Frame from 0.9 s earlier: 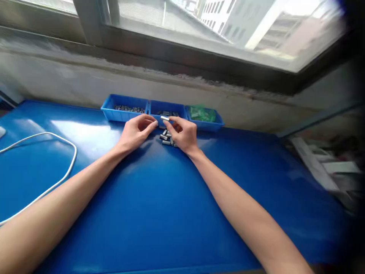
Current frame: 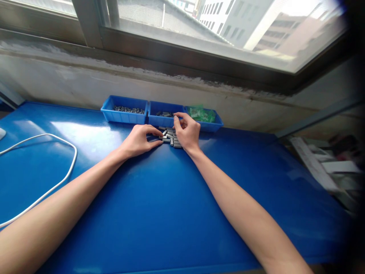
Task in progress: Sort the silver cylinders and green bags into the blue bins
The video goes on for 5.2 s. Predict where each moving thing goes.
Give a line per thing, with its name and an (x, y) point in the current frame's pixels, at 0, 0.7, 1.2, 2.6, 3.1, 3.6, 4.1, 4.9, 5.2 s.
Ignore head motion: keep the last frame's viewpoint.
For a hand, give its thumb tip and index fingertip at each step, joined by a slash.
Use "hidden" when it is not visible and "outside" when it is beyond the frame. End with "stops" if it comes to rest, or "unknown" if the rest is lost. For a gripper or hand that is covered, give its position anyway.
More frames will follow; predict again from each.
silver cylinder: (165, 139) (155, 136) (153, 125) hidden hidden hidden hidden hidden hidden
silver cylinder: hidden hidden hidden hidden hidden hidden (171, 142) (172, 126) (173, 120)
left hand: (162, 141)/(164, 137) (160, 136)/(162, 134) (157, 122)/(154, 119) (165, 137)/(168, 130) (160, 136)/(165, 132) (158, 136)/(163, 132) (166, 145)/(166, 143) (161, 138)/(165, 135) (161, 138)/(164, 134)
right hand: (175, 117)/(173, 116) (175, 116)/(172, 117) (169, 120)/(166, 120) (185, 108)/(182, 112) (182, 140)/(178, 138) (182, 151)/(178, 141) (177, 145)/(176, 143) (175, 128)/(176, 128) (175, 112)/(181, 114)

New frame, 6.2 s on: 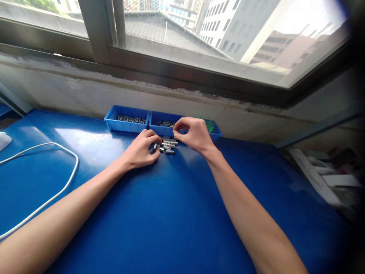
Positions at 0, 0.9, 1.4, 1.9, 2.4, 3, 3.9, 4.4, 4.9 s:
silver cylinder: (155, 147) (155, 149) (155, 149) (153, 148) (156, 139) (157, 138) (179, 123) hidden hidden
left hand: (158, 149)/(162, 146) (162, 140)/(158, 137) (162, 139)/(158, 137) (160, 147)/(158, 147) (161, 137)/(158, 133) (162, 141)/(157, 130) (160, 141)/(162, 139) (159, 143)/(161, 143) (163, 143)/(159, 138)
right hand: (175, 131)/(174, 132) (166, 141)/(163, 133) (162, 140)/(160, 136) (179, 124)/(179, 124) (178, 126)/(176, 127) (165, 139)/(162, 130) (177, 125)/(178, 125) (177, 125)/(176, 127) (175, 127)/(173, 130)

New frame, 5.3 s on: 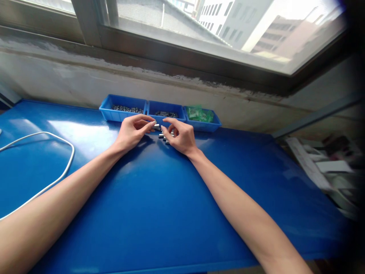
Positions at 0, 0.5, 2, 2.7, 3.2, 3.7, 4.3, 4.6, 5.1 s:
silver cylinder: hidden hidden (156, 126) (163, 119) hidden hidden hidden hidden hidden
silver cylinder: (170, 142) (170, 142) (170, 142) (170, 142) (170, 142) (162, 139) (153, 137) (153, 127) (156, 126)
left hand: (159, 123)/(156, 122) (156, 122)/(155, 123) (156, 123)/(158, 119) (159, 125)/(158, 118) (168, 150)/(172, 146) (166, 145)/(168, 143) (164, 138)/(167, 135) (160, 128)/(158, 118) (159, 121)/(154, 121)
right hand: (163, 128)/(162, 121) (161, 127)/(160, 123) (170, 120)/(167, 118) (166, 123)/(165, 118) (173, 116)/(172, 116) (174, 115)/(172, 118) (174, 116)/(172, 119) (168, 124)/(165, 121) (158, 135)/(157, 127)

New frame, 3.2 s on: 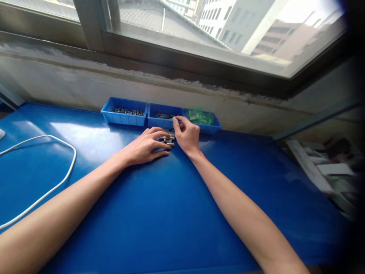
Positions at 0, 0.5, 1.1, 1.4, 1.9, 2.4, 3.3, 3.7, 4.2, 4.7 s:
silver cylinder: (170, 144) (162, 142) (154, 139) (154, 129) (157, 128) (158, 129) hidden hidden hidden hidden
silver cylinder: hidden hidden hidden hidden hidden hidden (165, 142) (159, 133) (157, 127) (169, 118)
left hand: (168, 153)/(172, 149) (166, 147)/(169, 145) (164, 140)/(167, 137) (160, 131)/(159, 120) (159, 124)/(155, 124) (160, 124)/(156, 125) (166, 145)/(165, 143) (164, 133)/(160, 131) (159, 123)/(155, 132) (161, 128)/(160, 131)
right hand: (173, 118)/(172, 118) (174, 118)/(172, 120) (175, 118)/(172, 121) (168, 126)/(165, 123) (158, 137)/(158, 129) (159, 133)/(158, 129) (176, 117)/(173, 120) (174, 119)/(171, 120) (160, 134)/(159, 125) (168, 122)/(169, 119)

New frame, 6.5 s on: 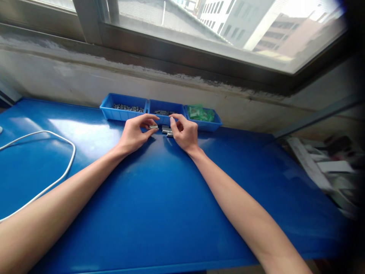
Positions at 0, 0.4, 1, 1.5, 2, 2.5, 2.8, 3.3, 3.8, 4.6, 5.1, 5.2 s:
silver cylinder: (153, 127) (157, 123) (159, 124) (176, 115) hidden hidden hidden hidden hidden hidden hidden hidden
silver cylinder: hidden hidden hidden hidden hidden hidden hidden hidden (155, 128) (158, 128) (171, 113) (175, 111)
silver cylinder: hidden hidden hidden hidden (169, 136) (168, 138) (167, 137) (163, 136) (160, 134) stops
left hand: (160, 128)/(160, 120) (161, 124)/(158, 117) (155, 115)/(156, 120) (164, 135)/(168, 131) (165, 142)/(168, 137) (167, 142)/(167, 138) (167, 147)/(172, 143) (165, 140)/(172, 138) (156, 122)/(160, 113) (161, 125)/(158, 116) (158, 121)/(158, 125) (160, 126)/(160, 128)
right hand: (171, 119)/(168, 118) (161, 131)/(159, 123) (161, 128)/(158, 124) (175, 114)/(175, 113) (174, 115)/(172, 116) (172, 116)/(171, 116) (172, 116)/(171, 116) (173, 116)/(170, 117) (171, 118)/(168, 117) (160, 132)/(157, 128) (172, 117)/(171, 112) (175, 114)/(175, 112)

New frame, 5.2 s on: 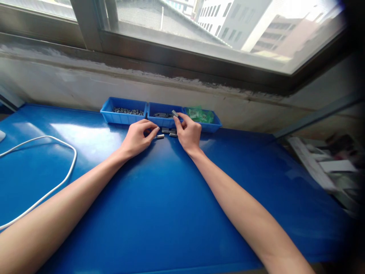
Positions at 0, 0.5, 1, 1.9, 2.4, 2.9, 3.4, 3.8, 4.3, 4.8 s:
silver cylinder: (160, 136) (159, 139) (157, 128) (163, 121) (175, 116) hidden hidden hidden hidden hidden
silver cylinder: hidden hidden hidden hidden hidden (159, 136) (155, 132) (155, 129) (156, 131) (166, 117)
left hand: (160, 128)/(160, 130) (162, 138)/(161, 138) (161, 129)/(159, 125) (158, 124)/(159, 124) (165, 141)/(170, 136) (162, 138)/(160, 137) (159, 132)/(161, 128) (159, 124)/(156, 123) (161, 125)/(157, 126) (158, 122)/(158, 128)
right hand: (174, 117)/(174, 115) (174, 117)/(172, 117) (172, 119)/(169, 119) (164, 126)/(163, 121) (175, 116)/(175, 114) (173, 117)/(172, 117) (172, 119)/(169, 118) (165, 129)/(162, 122) (158, 135)/(157, 130) (167, 122)/(166, 119)

